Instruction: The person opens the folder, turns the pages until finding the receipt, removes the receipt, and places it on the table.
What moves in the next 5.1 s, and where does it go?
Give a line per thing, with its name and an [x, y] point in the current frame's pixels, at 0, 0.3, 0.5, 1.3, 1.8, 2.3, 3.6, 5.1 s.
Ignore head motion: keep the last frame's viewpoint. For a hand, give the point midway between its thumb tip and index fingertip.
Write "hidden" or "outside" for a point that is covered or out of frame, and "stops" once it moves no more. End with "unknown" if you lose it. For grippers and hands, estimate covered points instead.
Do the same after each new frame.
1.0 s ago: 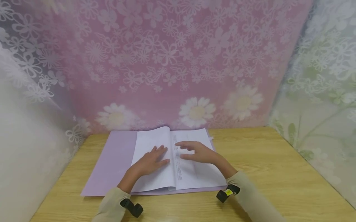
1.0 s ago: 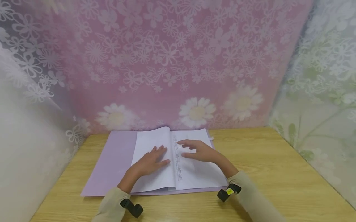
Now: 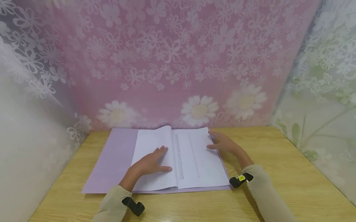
right hand: [211, 138] [211, 139] [211, 138] [211, 135] [212, 134] [211, 132] [208, 127] [211, 130]

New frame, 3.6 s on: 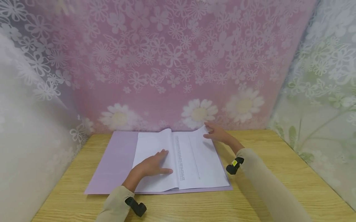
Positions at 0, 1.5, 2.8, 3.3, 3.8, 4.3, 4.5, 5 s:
white printed page: [198, 158] [198, 156] [188, 155] [184, 156] [181, 156] [175, 156] [172, 156] [165, 156]
right hand: [208, 129] [210, 132] [195, 151] [191, 153] [188, 154] stops

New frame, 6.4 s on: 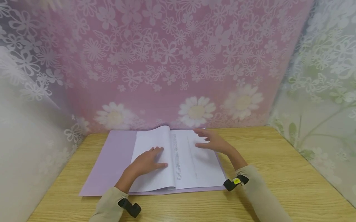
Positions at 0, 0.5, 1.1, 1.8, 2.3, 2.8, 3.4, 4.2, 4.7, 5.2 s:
white printed page: [195, 158] [195, 158] [195, 158] [196, 156] [196, 155] [196, 155] [194, 156] [185, 153] [182, 154] [179, 153]
right hand: [198, 137] [207, 137] [209, 138] [210, 133] [211, 130] [208, 137] [200, 143] [191, 150] [189, 154] [188, 154]

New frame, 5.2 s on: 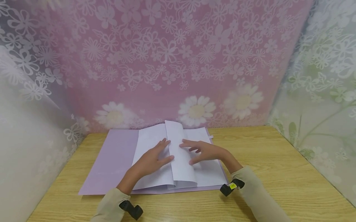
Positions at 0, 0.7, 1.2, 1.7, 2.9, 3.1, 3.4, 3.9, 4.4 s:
white printed page: [179, 153] [172, 153] [167, 153] [161, 155] [154, 157] stops
left hand: [176, 148] [174, 149] [172, 148] [169, 149] [171, 154] [170, 154] [168, 156] stops
right hand: [188, 153] [187, 150] [185, 152] [183, 156] [184, 154] [190, 146] [200, 138] [207, 138] [209, 140]

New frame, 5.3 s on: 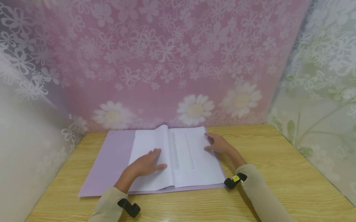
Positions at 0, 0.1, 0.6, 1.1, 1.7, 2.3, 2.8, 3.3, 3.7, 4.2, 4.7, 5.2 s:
white printed page: [194, 157] [194, 157] [194, 157] [194, 156] [194, 154] [194, 154] [189, 154] [183, 152] [177, 154] [176, 155] [171, 153] [164, 153]
right hand: [207, 141] [207, 141] [206, 137] [205, 133] [207, 130] [203, 135] [195, 144] [191, 149] [189, 152] [187, 154] [184, 155] [181, 155]

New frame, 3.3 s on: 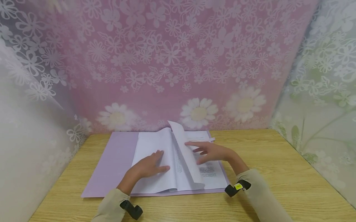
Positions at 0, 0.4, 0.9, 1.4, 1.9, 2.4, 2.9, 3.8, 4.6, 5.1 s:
white printed page: [186, 155] [181, 156] [179, 157] [174, 156] [168, 155] [162, 155] [155, 159] [154, 162] stops
left hand: [170, 159] [170, 153] [171, 147] [170, 147] [165, 147] [159, 148] [159, 151] [167, 163] stops
right hand: [194, 152] [192, 155] [190, 157] [187, 158] [184, 158] [181, 162] [178, 166] [177, 169] [179, 151] [186, 142]

